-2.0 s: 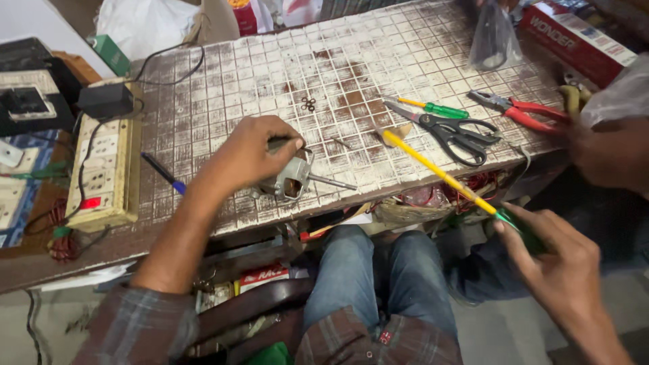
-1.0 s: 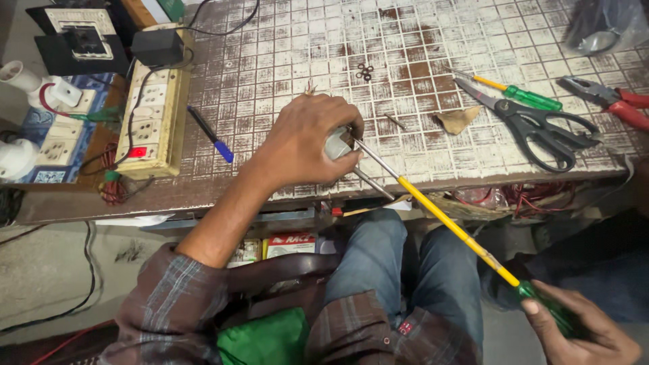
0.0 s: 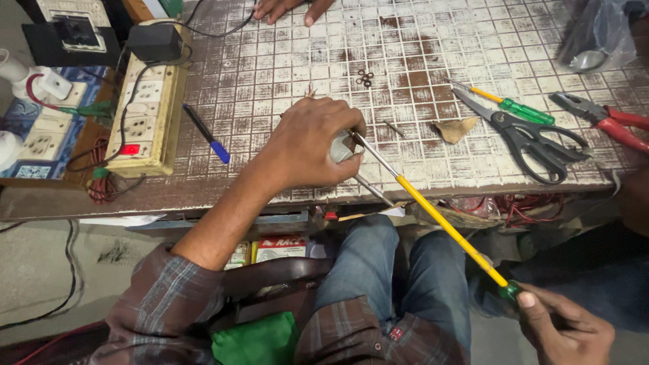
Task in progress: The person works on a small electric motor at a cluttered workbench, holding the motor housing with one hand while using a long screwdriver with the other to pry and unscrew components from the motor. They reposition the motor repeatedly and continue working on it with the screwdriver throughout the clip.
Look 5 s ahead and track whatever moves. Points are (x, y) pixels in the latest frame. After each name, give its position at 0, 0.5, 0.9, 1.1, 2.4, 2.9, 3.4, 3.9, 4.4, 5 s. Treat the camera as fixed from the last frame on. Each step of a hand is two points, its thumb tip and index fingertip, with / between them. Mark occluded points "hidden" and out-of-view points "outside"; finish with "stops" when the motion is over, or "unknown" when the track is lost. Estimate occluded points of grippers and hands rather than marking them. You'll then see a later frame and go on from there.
small grey electric motor: (337, 148) (339, 148) (345, 147) (342, 145) (337, 142) (333, 143) (329, 153) (321, 154) stops
long yellow screwdriver with green handle: (458, 236) (469, 238) (485, 230) (480, 229) (467, 217) (469, 217) (481, 209) (467, 150) (455, 129) (458, 125)
left hand: (357, 159)/(353, 136) (358, 158)/(357, 133) (360, 156)/(359, 132) (360, 156)/(357, 134) (358, 150)/(355, 133) (357, 150)/(350, 133) (346, 135)/(347, 128) (345, 128)/(342, 121) (348, 124)/(340, 111) (376, 201)/(386, 131)
right hand: (526, 295)/(523, 289) (545, 307)/(536, 309) (555, 306)/(567, 274) (545, 297)/(560, 277) (545, 284)/(547, 254) (538, 292)/(553, 262) (548, 273)/(561, 250) (506, 202)/(523, 187) (516, 171)/(529, 147) (532, 200)/(491, 140)

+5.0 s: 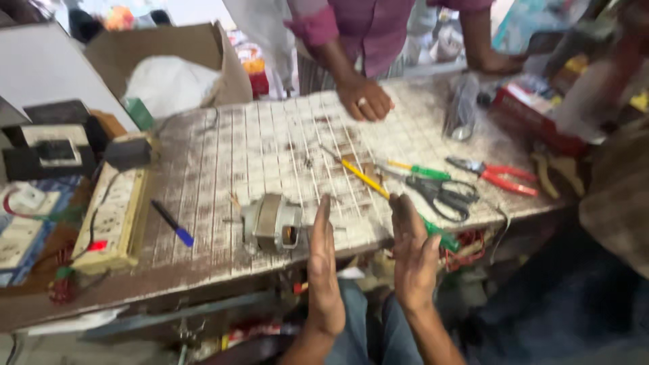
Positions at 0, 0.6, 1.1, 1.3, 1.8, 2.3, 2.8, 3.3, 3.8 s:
small grey electric motor: (271, 223) (271, 223) (271, 223) (271, 223) (271, 223) (276, 224) (276, 232) (283, 232) (285, 235)
long yellow screwdriver with green handle: (377, 188) (377, 188) (377, 188) (377, 188) (377, 188) (381, 190) (420, 236) (423, 282) (427, 284)
left hand: (316, 256)/(322, 201) (326, 264)/(326, 205) (314, 260)/(315, 203) (315, 258)/(315, 202) (317, 266)/(308, 204) (288, 181)/(290, 176) (288, 206)/(296, 206) (285, 209)/(298, 207) (290, 210)/(301, 206)
right hand: (440, 239)/(407, 197) (448, 254)/(413, 201) (436, 240)/(407, 194) (435, 239)/(406, 195) (423, 237)/(404, 196) (411, 229)/(424, 209) (469, 290)/(478, 268) (485, 325)/(488, 305) (488, 331)/(498, 313)

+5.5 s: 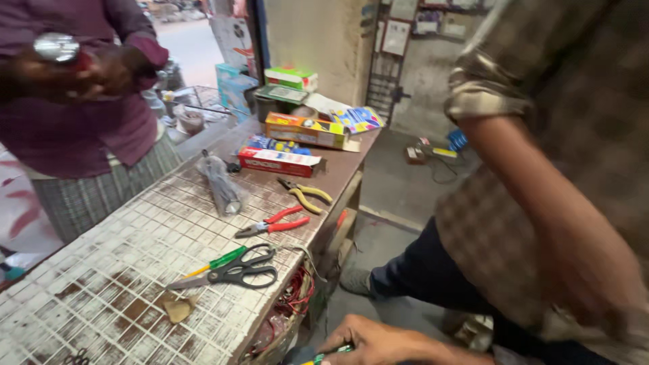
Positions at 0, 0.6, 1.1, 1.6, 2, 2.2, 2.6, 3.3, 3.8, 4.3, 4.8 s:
long yellow screwdriver with green handle: (312, 361) outside outside outside outside (290, 364) (290, 357) outside (287, 348) (291, 352) (290, 346)
right hand: (331, 363)/(329, 359) outside/(314, 364) outside/(309, 364) outside/(319, 356) (352, 363)/(337, 339) (355, 347)/(342, 328) (354, 341)/(343, 321) (368, 344)/(359, 336) (354, 330)/(336, 318) (352, 337)/(337, 321) (349, 328)/(337, 317)

